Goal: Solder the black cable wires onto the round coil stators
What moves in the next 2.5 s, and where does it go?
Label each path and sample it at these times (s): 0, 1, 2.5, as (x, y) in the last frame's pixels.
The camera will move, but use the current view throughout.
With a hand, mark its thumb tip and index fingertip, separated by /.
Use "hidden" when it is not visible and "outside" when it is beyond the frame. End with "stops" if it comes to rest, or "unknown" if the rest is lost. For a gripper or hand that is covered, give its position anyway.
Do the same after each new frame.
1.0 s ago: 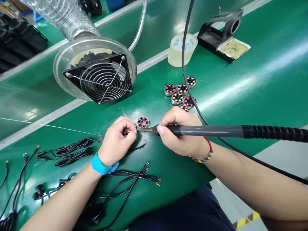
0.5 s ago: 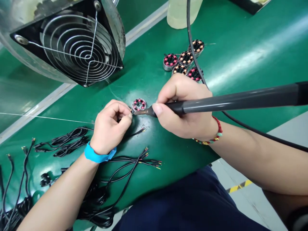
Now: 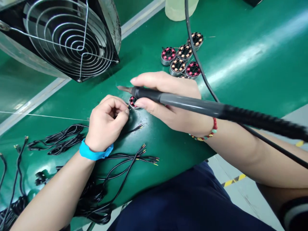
grey soldering iron: (178, 101) (143, 108) (149, 110)
round pink coil stator: (134, 102) (133, 102) (130, 116)
bundled black cable: (63, 135) (59, 137) (76, 130)
left hand: (126, 111)/(127, 113) (124, 111)/(123, 116) (130, 110)/(134, 113)
right hand: (136, 100)/(130, 88) (139, 106)/(120, 91) (128, 109)/(125, 91)

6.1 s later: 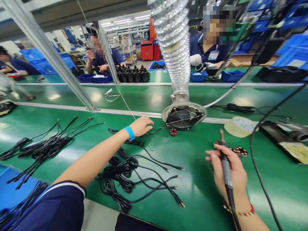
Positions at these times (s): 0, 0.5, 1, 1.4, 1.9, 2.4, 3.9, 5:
grey soldering iron: (226, 170) (224, 169) (227, 157) (210, 161) (192, 159) (188, 159) (202, 159) (203, 161)
round pink coil stator: (220, 147) (220, 147) (220, 146) (188, 150) (180, 150) (183, 152) (190, 154) (191, 153)
left hand: (152, 127)/(155, 127) (165, 126)/(163, 131) (181, 149)/(177, 154) (176, 136)/(176, 142) (178, 146)/(180, 144) (179, 151)/(173, 153) (177, 159)/(174, 160) (187, 152)/(182, 159)
right hand: (211, 152)/(212, 146) (210, 155)/(205, 144) (222, 150)/(217, 143) (200, 153)/(196, 147) (182, 158)/(185, 144) (181, 158)/(183, 142) (195, 156)/(194, 143) (189, 154)/(195, 142)

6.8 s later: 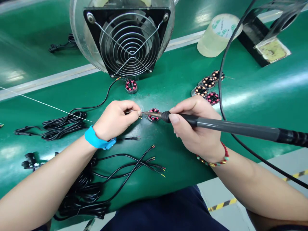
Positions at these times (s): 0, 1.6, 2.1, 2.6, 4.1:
grey soldering iron: (221, 126) hidden hidden (196, 110) (174, 132)
thin silver solder wire: (46, 105) (46, 105) (46, 105) hidden (7, 87)

